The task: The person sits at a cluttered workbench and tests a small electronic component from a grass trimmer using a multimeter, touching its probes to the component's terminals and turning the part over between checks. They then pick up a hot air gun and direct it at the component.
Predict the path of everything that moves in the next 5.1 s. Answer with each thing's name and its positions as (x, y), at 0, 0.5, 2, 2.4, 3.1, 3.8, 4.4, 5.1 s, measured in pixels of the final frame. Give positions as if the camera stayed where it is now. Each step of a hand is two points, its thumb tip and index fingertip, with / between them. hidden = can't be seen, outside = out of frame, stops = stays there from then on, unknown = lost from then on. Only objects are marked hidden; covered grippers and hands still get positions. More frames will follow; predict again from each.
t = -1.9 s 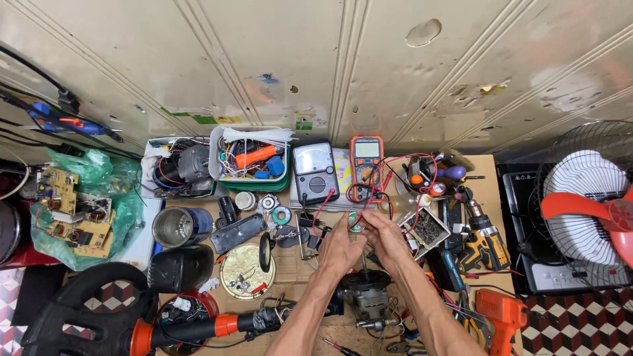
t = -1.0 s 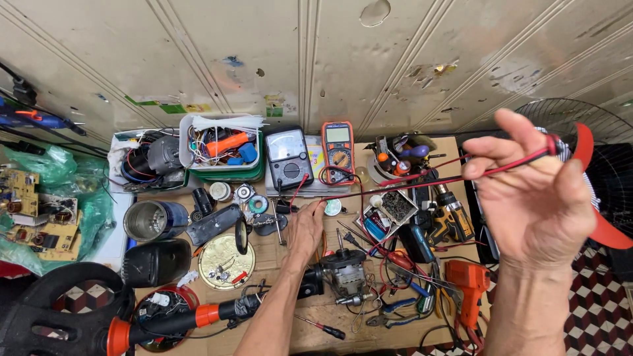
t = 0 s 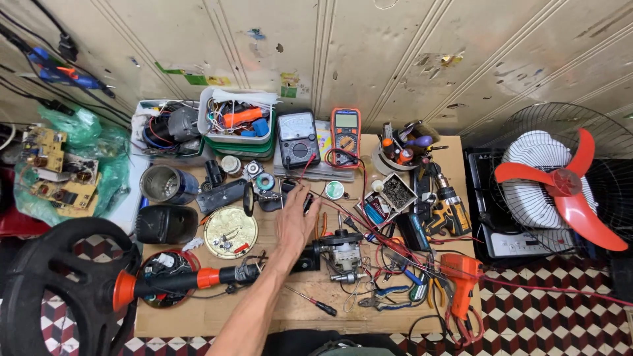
small round brown and white switch with metal terminals: hidden (367, 309) (324, 294) (327, 289) (329, 287) (335, 286) stops
black multimeter probe: (411, 245) (379, 283) (372, 324) (367, 320) (366, 311) (368, 308) stops
red multimeter probe: (426, 254) (400, 294) (395, 323) (390, 320) (393, 321) (400, 324) (406, 314) (398, 321)
left hand: (318, 205)/(309, 190) (372, 279)/(380, 278) (328, 304)/(327, 282) (329, 303)/(322, 273) (330, 299)/(329, 275) (336, 299)/(332, 273) (341, 294)/(340, 272) (339, 296)/(342, 277)

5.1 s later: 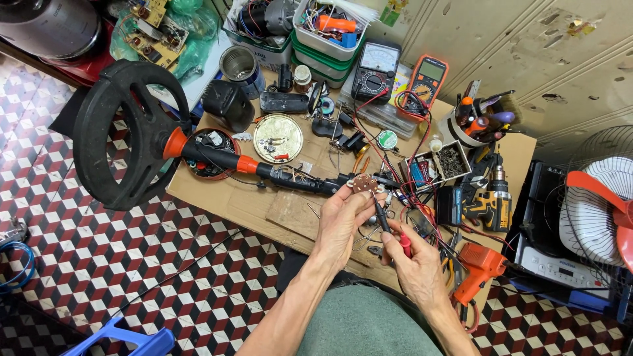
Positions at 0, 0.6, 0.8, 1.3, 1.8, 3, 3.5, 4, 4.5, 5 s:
small round brown and white switch with metal terminals: (365, 185) (364, 185) (364, 186) (367, 187) (359, 190) (358, 197) (357, 199) (356, 200) (361, 198) (362, 198)
black multimeter probe: (384, 222) (381, 222) (381, 222) (382, 226) (380, 247) (375, 249) stops
red multimeter probe: (405, 244) (403, 243) (402, 243) (398, 242) hidden (401, 229) (391, 232) stops
left hand: (365, 192)/(372, 181) (363, 193)/(370, 181) (364, 194)/(371, 182) (371, 197)/(374, 183) (365, 199)/(366, 183) (364, 206)/(365, 190) (363, 208)/(364, 191) (363, 209)/(364, 192) (367, 208)/(366, 189) (368, 208)/(368, 189)
right hand: (386, 237)/(383, 223) (384, 238)/(383, 223) (383, 237)/(383, 222) (381, 238)/(379, 220) (412, 209)/(401, 198) (397, 210)/(387, 208) (383, 210)/(375, 199) (381, 211)/(372, 202) (384, 210)/(375, 201) (386, 210)/(377, 201)

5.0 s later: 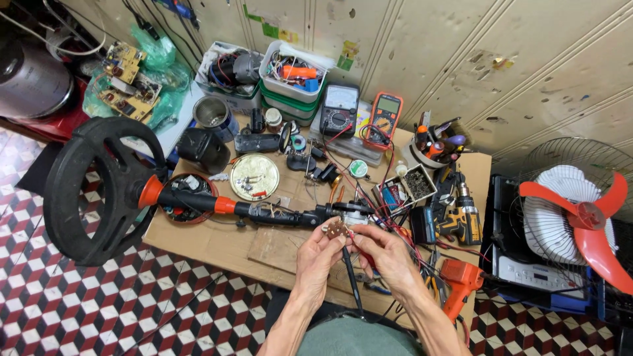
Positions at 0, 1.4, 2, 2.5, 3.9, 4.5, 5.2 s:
small round brown and white switch with metal terminals: (335, 227) (338, 227) (339, 229) (339, 230) (344, 236) (349, 246) (371, 230)
black multimeter probe: (352, 278) (353, 276) (354, 277) (352, 279) (353, 288) (347, 296) (363, 280)
red multimeter probe: (368, 259) (366, 252) (369, 252) (368, 254) (372, 264) (384, 267) (398, 258)
left hand: (342, 236)/(340, 218) (346, 237)/(344, 218) (347, 238)/(347, 220) (346, 241)/(346, 222) (345, 247)/(353, 226) (347, 258)/(352, 237) (374, 237)/(379, 223)
right hand: (358, 236)/(350, 229) (359, 233)/(352, 233) (361, 234)/(353, 234) (360, 237)/(353, 237) (361, 234)/(353, 233) (367, 244)/(358, 244) (388, 227)/(383, 231)

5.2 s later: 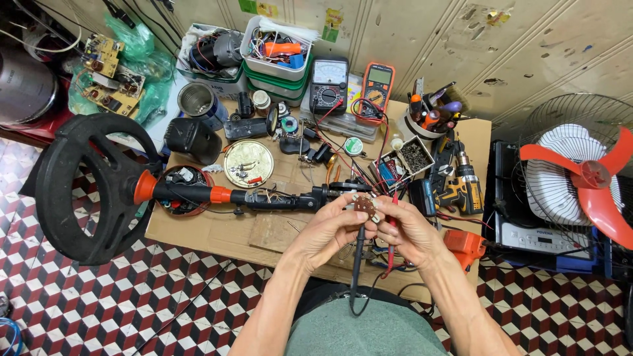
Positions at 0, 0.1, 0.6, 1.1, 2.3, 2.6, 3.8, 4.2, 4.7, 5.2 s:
small round brown and white switch with metal terminals: (364, 207) (364, 204) (366, 204) (372, 207) (349, 193) (326, 176) (293, 165) (294, 164) (299, 165) (301, 171)
black multimeter probe: (358, 257) (347, 257) hidden hidden (348, 262) (344, 245) (303, 218) (303, 216) (292, 212) (287, 219)
red multimeter probe: (393, 233) (393, 232) (389, 232) (387, 235) (380, 244) (368, 251) (321, 232) (320, 229) (343, 228) (334, 220)
left hand: (365, 214)/(371, 199) (364, 212)/(371, 199) (379, 215)/(355, 184) (385, 220)/(359, 184) (343, 194)/(348, 190) (320, 179)/(324, 176) (286, 170)/(297, 162) (288, 169)/(298, 159) (299, 171)/(304, 162) (301, 177)/(305, 168)
right hand: (381, 203)/(377, 208) (381, 201)/(378, 206) (383, 203)/(372, 199) (387, 202)/(367, 203) (374, 204)/(359, 221) (344, 244)/(338, 244) (299, 215)/(297, 212) (300, 212)/(297, 209) (326, 207)/(323, 212) (320, 189)/(330, 173)

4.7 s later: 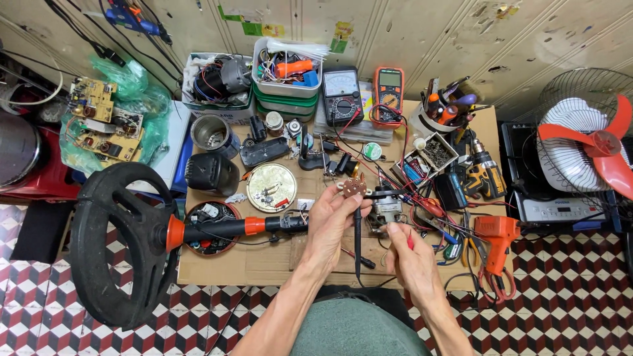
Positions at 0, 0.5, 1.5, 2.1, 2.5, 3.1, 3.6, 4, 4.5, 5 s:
small round brown and white switch with metal terminals: (353, 188) (354, 192) (351, 195) (352, 194) (354, 194) (376, 210) (388, 208) (394, 211) (396, 219) (358, 178)
black multimeter probe: (357, 237) (351, 244) (349, 245) (349, 243) (350, 244) (356, 252) (348, 259) (353, 254) (358, 246) (362, 240)
red multimeter probe: (409, 242) (399, 236) (379, 223) (381, 222) (383, 224) (396, 234) (405, 235) (407, 239) (408, 247) (379, 239)
left hand: (358, 195)/(354, 183) (358, 199)/(354, 188) (356, 204)/(351, 189) (357, 203)/(352, 187) (359, 203)/(354, 187) (372, 217)/(376, 199) (385, 218)/(389, 199) (402, 225)/(396, 201) (403, 234)/(402, 205) (368, 177)/(365, 181)
right hand: (390, 225)/(380, 228) (383, 210)/(382, 189) (373, 202)/(366, 199) (374, 200)/(367, 198) (376, 200)/(369, 198) (388, 203)/(377, 208) (401, 210)/(390, 207) (412, 216)/(399, 220) (413, 216)/(407, 229) (367, 229)/(364, 232)

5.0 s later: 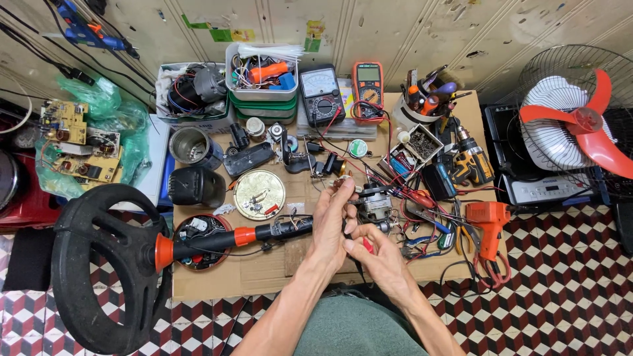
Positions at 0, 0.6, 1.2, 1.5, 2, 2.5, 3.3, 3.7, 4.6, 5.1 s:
small round brown and white switch with metal terminals: (341, 186) (342, 199) (346, 196) (346, 196) (346, 200) (351, 202) (352, 206) (352, 207) (360, 207) (377, 214)
black multimeter probe: (351, 247) (368, 243) (364, 242) (363, 242) (359, 247) (356, 251) (352, 255) (352, 255) (362, 254) (367, 258)
red multimeter probe: (368, 245) (386, 240) (381, 240) (381, 241) (377, 247) (385, 235) hidden hidden (392, 241) (395, 243)
left hand: (350, 184)/(349, 188) (337, 196)/(345, 194) (341, 201)/(347, 189) (342, 201)/(347, 189) (350, 207)/(349, 193) (354, 211)/(351, 193) (358, 217)/(355, 196) (358, 218)/(355, 197) (360, 215)/(363, 196) (374, 219)/(380, 204)
right hand: (355, 236)/(352, 239) (363, 233)/(358, 231) (359, 234)/(354, 234) (359, 235)/(354, 235) (358, 239)/(353, 233) (379, 207)/(373, 194) (363, 213)/(358, 206) (364, 214)/(357, 207) (384, 203)/(376, 210) (389, 207)/(373, 202)

